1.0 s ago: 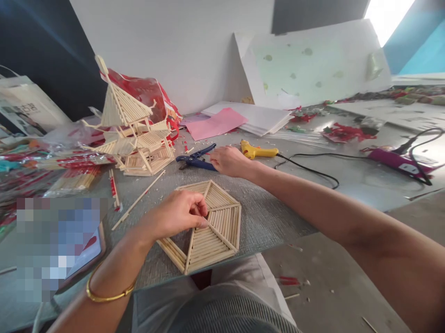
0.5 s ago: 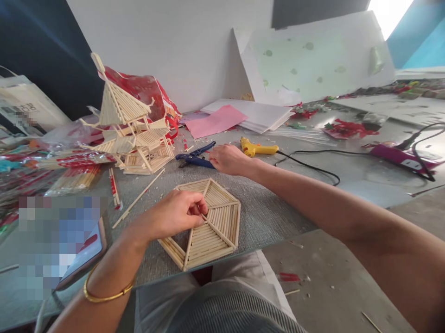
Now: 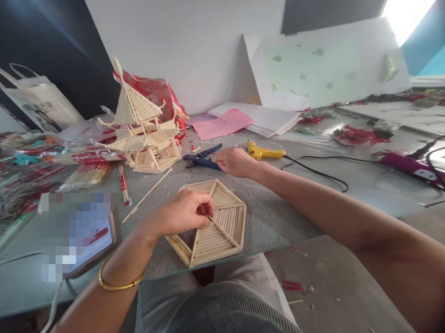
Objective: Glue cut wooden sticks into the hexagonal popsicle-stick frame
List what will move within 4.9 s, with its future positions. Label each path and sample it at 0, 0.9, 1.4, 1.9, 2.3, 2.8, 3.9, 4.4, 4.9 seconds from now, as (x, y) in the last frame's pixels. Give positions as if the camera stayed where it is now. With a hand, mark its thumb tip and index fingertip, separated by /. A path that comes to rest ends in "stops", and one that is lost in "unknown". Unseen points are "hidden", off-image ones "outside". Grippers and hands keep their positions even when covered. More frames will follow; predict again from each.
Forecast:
yellow hot glue gun: (263, 153) (263, 153) (263, 153) (259, 151) (258, 147) (238, 148) (226, 171) stops
short cut wooden stick: (210, 218) (191, 170) (176, 158) (185, 163) (184, 162) (186, 159) (189, 162) stops
left hand: (207, 221)/(211, 220) (195, 168)/(192, 163) (181, 160)/(176, 159) (189, 164)/(185, 164) stops
right hand: (220, 162)/(221, 166) (197, 177)/(186, 174) (258, 133)/(254, 133) (264, 156)/(264, 151) (263, 153)/(264, 150) (235, 150)/(236, 147) (228, 174)/(234, 171) stops

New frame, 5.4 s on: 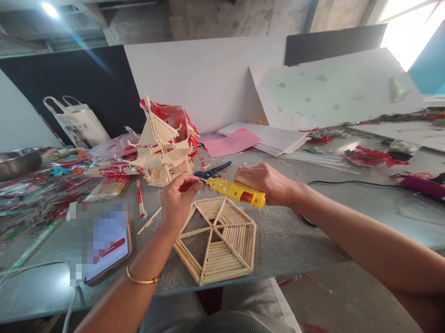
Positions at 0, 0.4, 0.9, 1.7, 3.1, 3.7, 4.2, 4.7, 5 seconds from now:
yellow hot glue gun: (236, 191) (237, 192) (237, 192) (234, 190) (230, 197) (230, 198) (230, 198) (234, 183) (268, 155)
short cut wooden stick: (202, 180) (202, 180) (202, 181) (191, 180) (198, 183) (198, 184) (198, 185) (198, 181) (217, 217)
left hand: (202, 183)/(199, 182) (201, 183)/(199, 182) (201, 183)/(199, 181) (190, 178)/(189, 179) (194, 179)/(194, 180) (194, 180)/(194, 181) (194, 181)/(194, 181) (196, 183)/(196, 182) (218, 212)/(215, 213)
right hand: (237, 193)/(247, 192) (238, 194)/(248, 192) (237, 195)/(247, 192) (237, 187)/(241, 187) (233, 194)/(240, 196) (233, 195)/(241, 197) (234, 195)/(239, 197) (238, 181)/(244, 181) (270, 159)/(272, 156)

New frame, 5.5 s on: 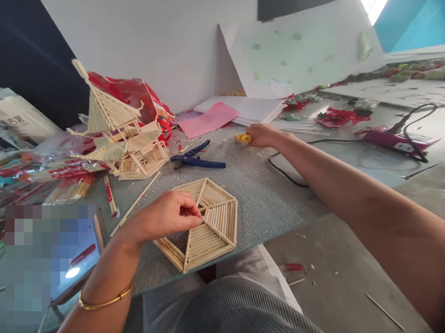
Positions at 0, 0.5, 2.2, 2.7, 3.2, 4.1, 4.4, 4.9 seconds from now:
yellow hot glue gun: (245, 139) (244, 139) (243, 141) (243, 141) (253, 144) stops
right hand: (248, 145)/(249, 140) (248, 146)/(250, 141) (246, 148)/(254, 142) (244, 148)/(253, 143) (253, 146)/(250, 133) (222, 252)/(228, 246) stops

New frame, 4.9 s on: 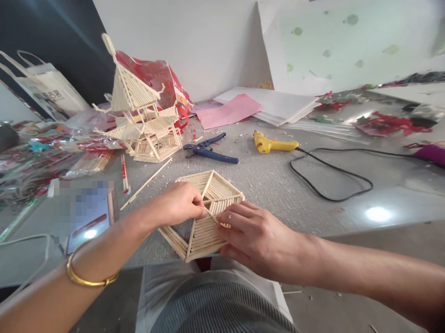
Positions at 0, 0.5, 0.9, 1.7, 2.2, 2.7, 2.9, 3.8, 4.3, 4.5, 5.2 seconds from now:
short cut wooden stick: (198, 139) (198, 139) (198, 139) (198, 139) hidden hidden hidden (204, 166) (201, 178) (208, 191) (207, 199)
left hand: (203, 212)/(196, 220) (204, 200)/(200, 212) (195, 163)/(196, 158) (150, 143)/(152, 142) (157, 144)/(161, 150) (160, 144)/(165, 152) (164, 146)/(167, 151) (198, 168)/(197, 168) (201, 183)/(199, 187) (198, 180)/(196, 188) (198, 179)/(197, 186)
right hand: (221, 248)/(226, 242) (220, 247)/(223, 241) (222, 163)/(224, 167) (226, 134)/(226, 138) (196, 140)/(196, 135) (201, 140)/(201, 135) (201, 136)/(201, 132) (196, 159)/(200, 162) (204, 178)/(202, 180) (212, 197)/(210, 198) (218, 200)/(214, 206)

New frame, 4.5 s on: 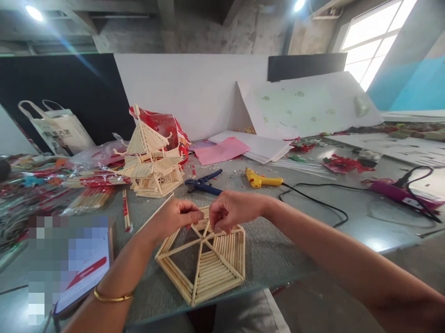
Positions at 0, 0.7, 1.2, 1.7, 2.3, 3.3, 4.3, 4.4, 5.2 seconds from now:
hexagonal wooden stick frame: (202, 252) (202, 252) (202, 252) (203, 249) (203, 244) (203, 242) (204, 241) (204, 241) (202, 244)
short cut wooden stick: (211, 227) (209, 235) (210, 194) (214, 195) (216, 190) (216, 189) (212, 180) (214, 179) (212, 192)
left hand: (204, 216)/(201, 223) (204, 215)/(202, 222) (192, 203)/(193, 204) (198, 210)/(200, 212) (173, 217)/(173, 222) (171, 220)/(171, 225) (199, 217)/(200, 225) (201, 218)/(200, 225) (176, 215)/(166, 223)
right hand: (217, 233)/(215, 233) (223, 235)/(219, 241) (221, 194)/(218, 197) (224, 194)/(221, 196) (225, 190)/(223, 191) (224, 192)/(218, 190) (217, 184)/(214, 185) (219, 183)/(216, 184) (223, 194)/(219, 197)

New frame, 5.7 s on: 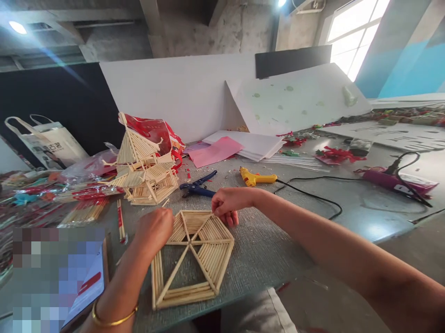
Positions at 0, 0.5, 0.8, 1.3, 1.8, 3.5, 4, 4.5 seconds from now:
hexagonal wooden stick frame: (191, 253) (195, 241) stops
short cut wooden stick: (211, 214) (203, 229) (197, 234) (198, 234) (196, 204) hidden (161, 198) (161, 198)
left hand: (171, 217)/(169, 224) (189, 199)/(188, 203) (185, 200)/(185, 204) (191, 205)/(191, 210) (195, 215)/(200, 219) (160, 201)/(163, 205) (155, 190)/(159, 197) (126, 180)/(121, 176)
right hand: (220, 218)/(216, 220) (212, 228)/(208, 231) (208, 232)/(203, 237) (209, 231)/(204, 239) (209, 209)/(206, 214) unknown

